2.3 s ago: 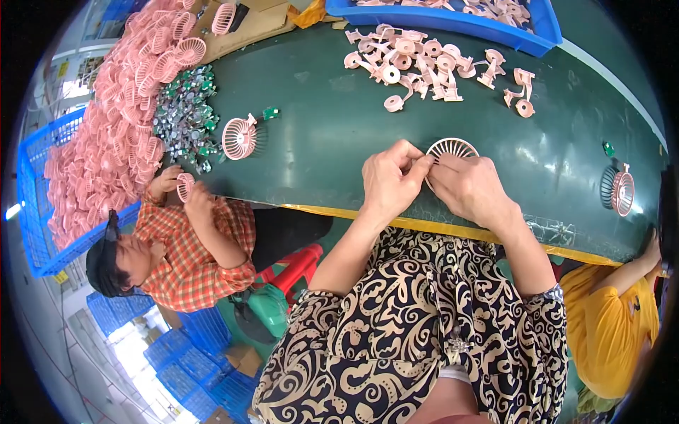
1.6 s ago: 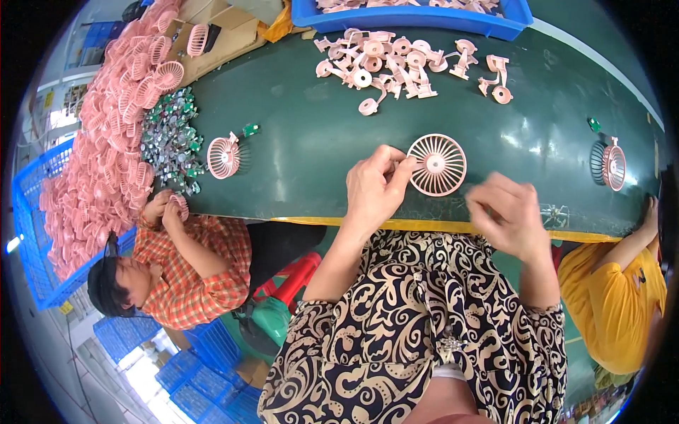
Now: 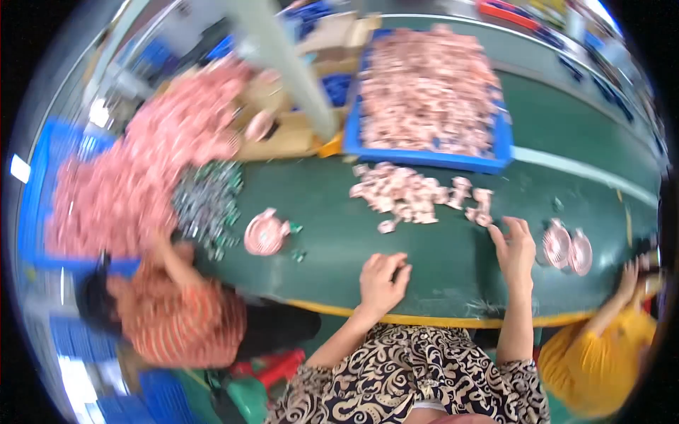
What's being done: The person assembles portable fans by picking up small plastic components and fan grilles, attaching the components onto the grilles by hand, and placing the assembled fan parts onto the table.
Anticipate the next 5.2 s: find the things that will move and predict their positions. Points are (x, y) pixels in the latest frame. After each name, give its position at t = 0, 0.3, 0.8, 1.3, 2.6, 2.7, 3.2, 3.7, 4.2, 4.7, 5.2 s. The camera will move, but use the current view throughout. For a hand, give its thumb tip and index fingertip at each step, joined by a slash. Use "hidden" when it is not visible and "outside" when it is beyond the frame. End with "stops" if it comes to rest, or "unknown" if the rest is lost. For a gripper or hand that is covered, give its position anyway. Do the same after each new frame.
pink fan grille: (265, 233) (265, 233) (267, 229) (284, 234) (335, 245) stops
small pink plastic bracket: (482, 208) (496, 203) (503, 202) (501, 203) (492, 206) stops
left hand: (406, 266)/(404, 257) (404, 261)/(400, 252) (268, 229)/(247, 222) (265, 230)/(261, 229) (355, 258)/(312, 227) stops
right hand: (501, 228)/(510, 220) (492, 209)/(496, 202) (497, 209)/(499, 201) (495, 211)/(498, 204) (490, 217)/(492, 208) stops

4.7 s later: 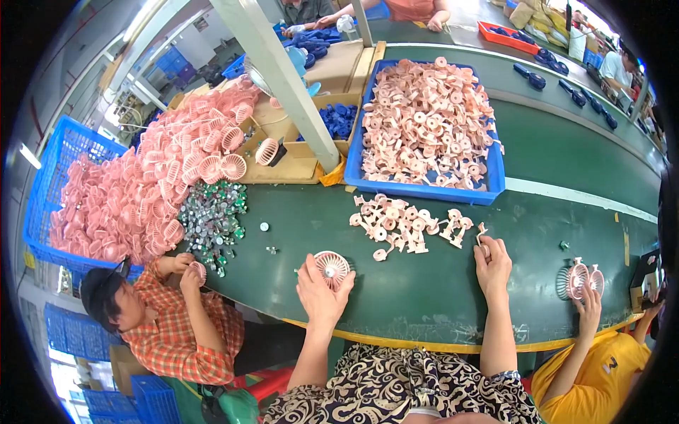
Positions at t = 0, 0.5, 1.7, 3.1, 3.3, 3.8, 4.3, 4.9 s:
pink fan grille: (330, 271) (331, 272) (334, 274) (421, 307) (420, 307) stops
small pink plastic bracket: (481, 235) (479, 236) (479, 237) (483, 242) (480, 244) (477, 261) (411, 308) (409, 308)
left hand: (349, 275)/(307, 255) (352, 278)/(310, 256) (353, 282)/(313, 258) (393, 309)/(394, 284) (394, 305)/(391, 291) (390, 304)/(390, 299) (391, 305)/(390, 303) (398, 301)/(392, 299)
right hand: (478, 248)/(481, 241) (478, 248)/(482, 239) (478, 249)/(482, 240) (476, 247)/(484, 238) (477, 250)/(482, 241) (480, 269)/(485, 257) (419, 314)/(424, 305) (418, 313)/(423, 311)

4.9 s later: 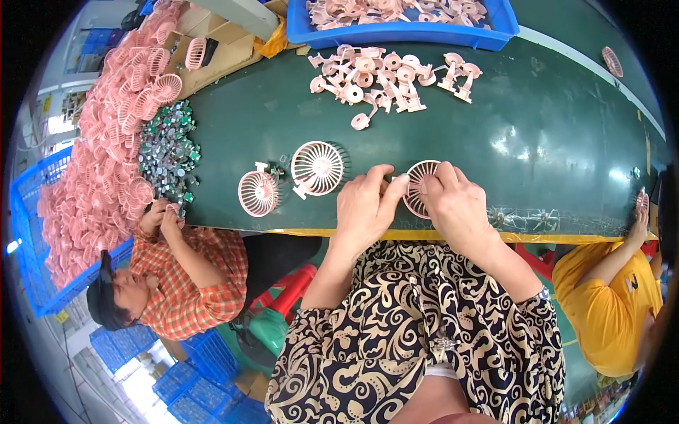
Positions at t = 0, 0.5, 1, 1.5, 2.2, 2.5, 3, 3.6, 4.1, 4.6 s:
pink fan grille: (428, 190) (428, 188) (427, 188) (429, 187) (571, 148) stops
pink fan grille: (316, 167) (316, 167) (316, 167) (316, 167) (326, 165) (391, 172) (395, 168) (401, 173) (407, 176) (408, 178)
small pink plastic bracket: (468, 82) (468, 82) (468, 82) (468, 82) (468, 82) (459, 77) (488, 83) (499, 92) (492, 105) (482, 124)
left hand: (398, 178)/(390, 176) (388, 190)/(387, 184) (385, 190)/(382, 189) (412, 180)/(385, 155) (356, 194)/(349, 179) (398, 210)/(390, 169) (369, 176)/(359, 165) (363, 182)/(360, 175) (365, 183)/(366, 176) (365, 184)/(367, 180)
right hand: (427, 191)/(433, 188) (430, 189)/(433, 184) (426, 194)/(430, 183) (427, 191)/(432, 188) (532, 137)/(539, 122) (477, 88)/(468, 65) (491, 87)/(486, 72) (499, 100)/(501, 87) (498, 114)/(500, 100) (488, 133)/(489, 118)

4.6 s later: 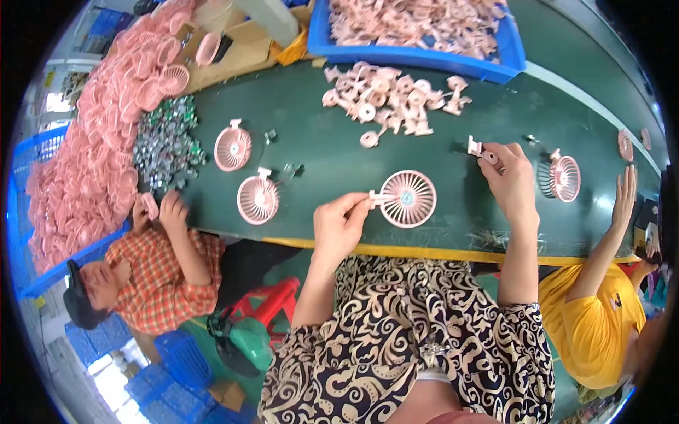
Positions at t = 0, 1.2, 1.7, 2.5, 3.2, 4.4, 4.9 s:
pink fan grille: (407, 198) (406, 199) (405, 199) (405, 199) (405, 197) (580, 175) (580, 175)
pink fan grille: (258, 199) (258, 199) (258, 199) (258, 199) (258, 199) (388, 186) (394, 188)
small pink plastic bracket: (482, 152) (393, 203) hidden hidden hidden hidden hidden
small pink plastic bracket: (455, 94) (455, 94) (455, 94) (455, 94) (455, 94) (454, 96) (492, 135)
left hand: (364, 201)/(366, 197) (367, 202)/(368, 200) (392, 200)/(362, 176) (388, 196)/(352, 162) (385, 191)/(363, 167) (399, 242)/(397, 205) (367, 207)/(361, 167)
right hand: (485, 160)/(488, 146) (405, 208)/(406, 195) (405, 203)/(410, 200) (410, 206)/(412, 200) (397, 217)/(402, 194) (469, 98)/(452, 78) (492, 138)/(491, 126)

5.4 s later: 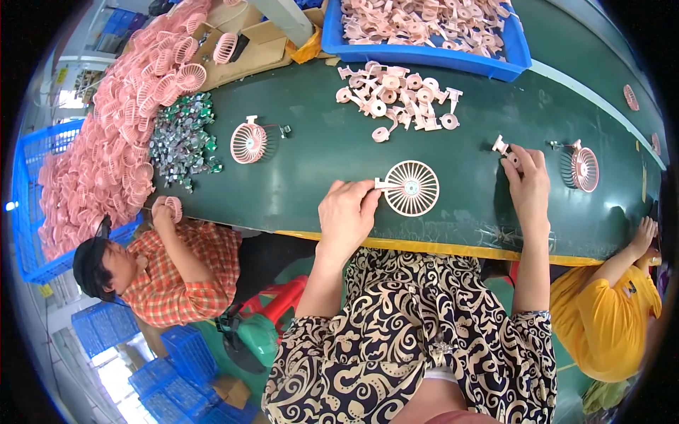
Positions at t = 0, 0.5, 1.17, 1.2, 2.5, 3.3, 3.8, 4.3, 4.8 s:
pink fan grille: (412, 188) (428, 201) (426, 201) (425, 201) (561, 158) stops
pink fan grille: (248, 142) (248, 142) (248, 142) (248, 142) (330, 168) (375, 180) (382, 179) (407, 190) (403, 191)
small pink plastic bracket: (507, 152) (416, 200) hidden hidden hidden hidden hidden hidden hidden
small pink plastic bracket: (451, 110) (451, 110) (451, 110) (451, 110) (455, 113) (457, 167) (463, 174) (420, 190) (390, 191)
left hand: (374, 191)/(372, 185) (388, 199)/(390, 194) (397, 193)/(388, 190) (399, 192)/(388, 186) (373, 192)/(344, 158) (352, 191)/(367, 143) (353, 179)/(350, 171) (370, 192)/(370, 191) (372, 192)/(370, 195)
right hand: (509, 161)/(514, 147) (428, 205)/(433, 193) (425, 204)/(429, 201) (425, 203)/(429, 201) (459, 117)/(470, 115) (468, 177)/(468, 165) (469, 183)/(476, 166) (430, 193)/(436, 177) (405, 195)/(407, 185)

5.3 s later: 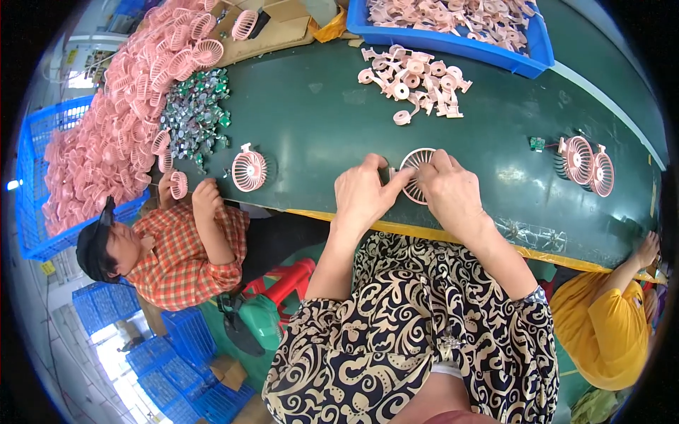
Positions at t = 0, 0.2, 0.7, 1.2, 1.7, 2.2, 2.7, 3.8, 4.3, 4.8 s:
pink fan grille: (423, 176) (424, 175) (501, 156) (625, 194) stops
pink fan grille: (248, 171) (248, 171) (248, 171) (249, 166) (301, 155) (430, 169) (424, 170) (440, 173) (440, 172) (446, 173)
small pink plastic bracket: hidden hidden hidden (453, 78) (449, 75) (506, 144) (513, 167) (423, 173) hidden hidden
left hand: (402, 170)/(382, 167) (402, 168)/(378, 146) (340, 154)/(325, 135) (253, 166)/(229, 160) (299, 175)/(293, 167) (422, 200)/(420, 167) (383, 174)/(388, 141) (399, 171)/(397, 172) (422, 166)/(401, 154) (427, 165)/(415, 149)
right hand: (426, 180)/(429, 178) (424, 180)/(428, 178) (483, 181)/(497, 163) (546, 133)/(554, 125) (458, 79)/(455, 71) (508, 145)/(517, 119) (517, 169)/(525, 155) (435, 181)/(441, 170) (437, 177)/(445, 178) (441, 205)/(447, 171)

